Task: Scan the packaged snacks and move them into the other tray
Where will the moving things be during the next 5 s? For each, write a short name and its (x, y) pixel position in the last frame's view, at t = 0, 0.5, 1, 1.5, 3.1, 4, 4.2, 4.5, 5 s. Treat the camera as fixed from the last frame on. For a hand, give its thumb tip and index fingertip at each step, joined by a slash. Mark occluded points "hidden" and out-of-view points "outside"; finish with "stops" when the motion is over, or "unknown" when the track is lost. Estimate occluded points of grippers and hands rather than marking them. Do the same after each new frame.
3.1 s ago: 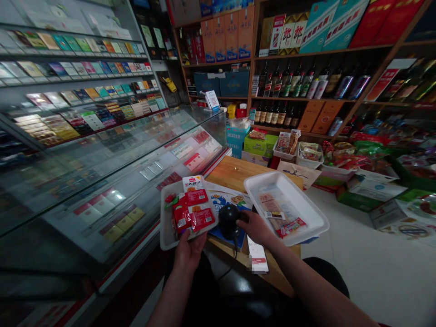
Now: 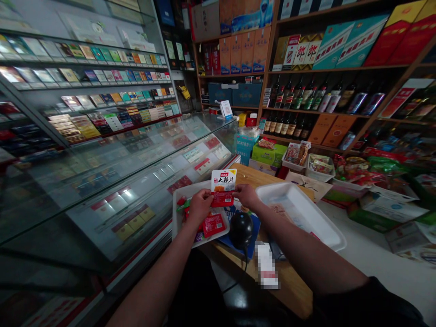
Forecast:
red and white spicy snack packet: (223, 188) (229, 193) (233, 191) (252, 183) (305, 226) stops
left hand: (212, 196)/(213, 195) (218, 199)/(220, 199) (222, 197)/(224, 196) (244, 193)/(245, 193) (320, 240)/(319, 243) (233, 214)/(231, 216) (214, 215)/(211, 215) unknown
right hand: (234, 195)/(235, 196) (240, 199)/(241, 201) (244, 197)/(244, 199) (264, 190)/(264, 192) unknown

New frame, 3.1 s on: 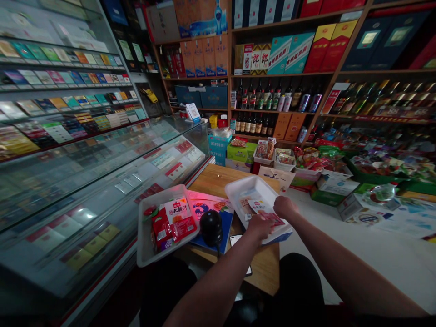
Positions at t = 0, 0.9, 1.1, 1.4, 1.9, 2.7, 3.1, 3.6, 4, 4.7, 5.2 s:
red and white spicy snack packet: (181, 217) (181, 217) (181, 217) (177, 218) (173, 219) (166, 207) (170, 197) (186, 194) (193, 195) (197, 196) (207, 188)
left hand: (275, 222)/(275, 225) (195, 215)/(196, 217) (178, 220)/(177, 220) unknown

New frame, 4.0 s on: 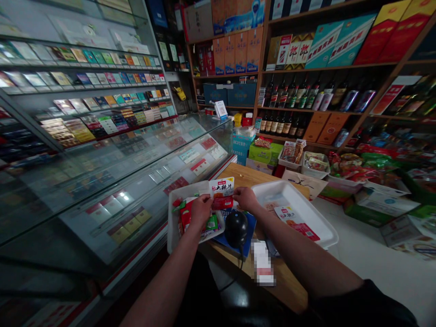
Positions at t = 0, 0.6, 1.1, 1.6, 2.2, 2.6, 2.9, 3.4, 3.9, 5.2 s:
red and white spicy snack packet: (223, 193) (226, 194) (237, 188) (270, 192) (289, 218) (291, 225) (284, 223) stops
left hand: (213, 198)/(215, 200) (215, 199)/(218, 200) (226, 193)/(226, 192) (266, 200)/(263, 197) (290, 221)/(286, 222) (292, 228)/(287, 228) (280, 225)/(275, 223) (216, 215)/(212, 211) (186, 227)/(184, 223) (186, 220)/(185, 218)
right hand: (235, 197)/(234, 198) (238, 198)/(236, 199) (249, 193)/(247, 193) (282, 194)/(279, 194) (300, 214)/(297, 217) unknown

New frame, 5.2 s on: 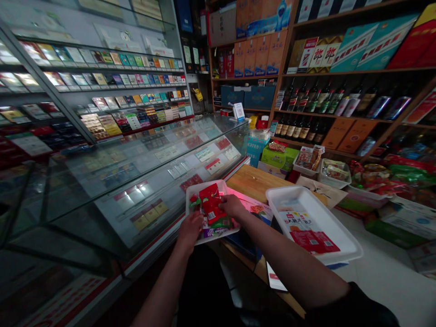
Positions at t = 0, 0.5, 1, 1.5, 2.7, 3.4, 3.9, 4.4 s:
bright red snack packet: (213, 203) (223, 198) (233, 189) (244, 191) (255, 189) (299, 212) (312, 230) (312, 235)
left hand: (206, 215)/(203, 212) (220, 203)/(219, 203) (231, 196)/(231, 198) (241, 196)/(242, 199) (252, 194)/(254, 195) (302, 219)/(302, 217) (320, 237)/(317, 235) (312, 234)/(307, 229)
right hand: (221, 207)/(220, 209) (233, 202)/(232, 203) (246, 197)/(244, 198) (258, 197)/(255, 198) (267, 193)/(264, 194) (310, 215)/(307, 215) (324, 229)/(323, 233) (310, 217)/(309, 218)

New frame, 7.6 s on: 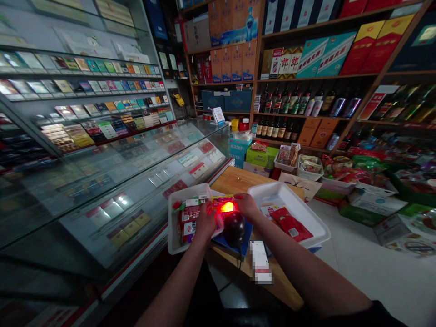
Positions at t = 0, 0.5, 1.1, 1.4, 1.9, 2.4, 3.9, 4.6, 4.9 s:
yellow and purple snack packet: (225, 203) (229, 199) (264, 196) (281, 212) (291, 233) (284, 228) stops
right hand: (234, 201)/(231, 200) (240, 197)/(238, 194) (274, 193)/(274, 188) (290, 203)/(290, 198) (292, 215)/(295, 212) (266, 207)/(266, 203) (180, 231)/(182, 231) (194, 219)/(189, 220) (189, 217)/(183, 217)

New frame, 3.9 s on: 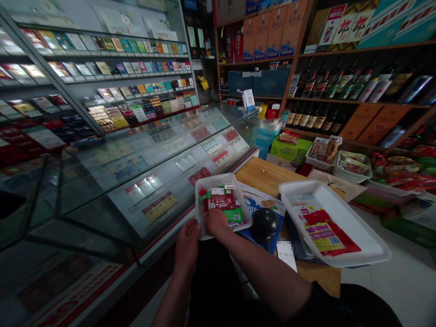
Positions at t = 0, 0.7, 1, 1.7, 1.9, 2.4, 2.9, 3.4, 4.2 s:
dark red snack packet: (221, 203) (212, 206) (216, 207) (234, 187) (241, 185) (252, 189) (254, 190) (263, 188) (267, 193)
right hand: (207, 217)/(209, 217) (224, 209)/(218, 209) (221, 207)/(215, 206) (250, 188)/(246, 187) (258, 190)/(255, 190) (267, 194)/(263, 196) (268, 195)/(264, 196) (271, 196)/(270, 196) (279, 194)/(280, 192)

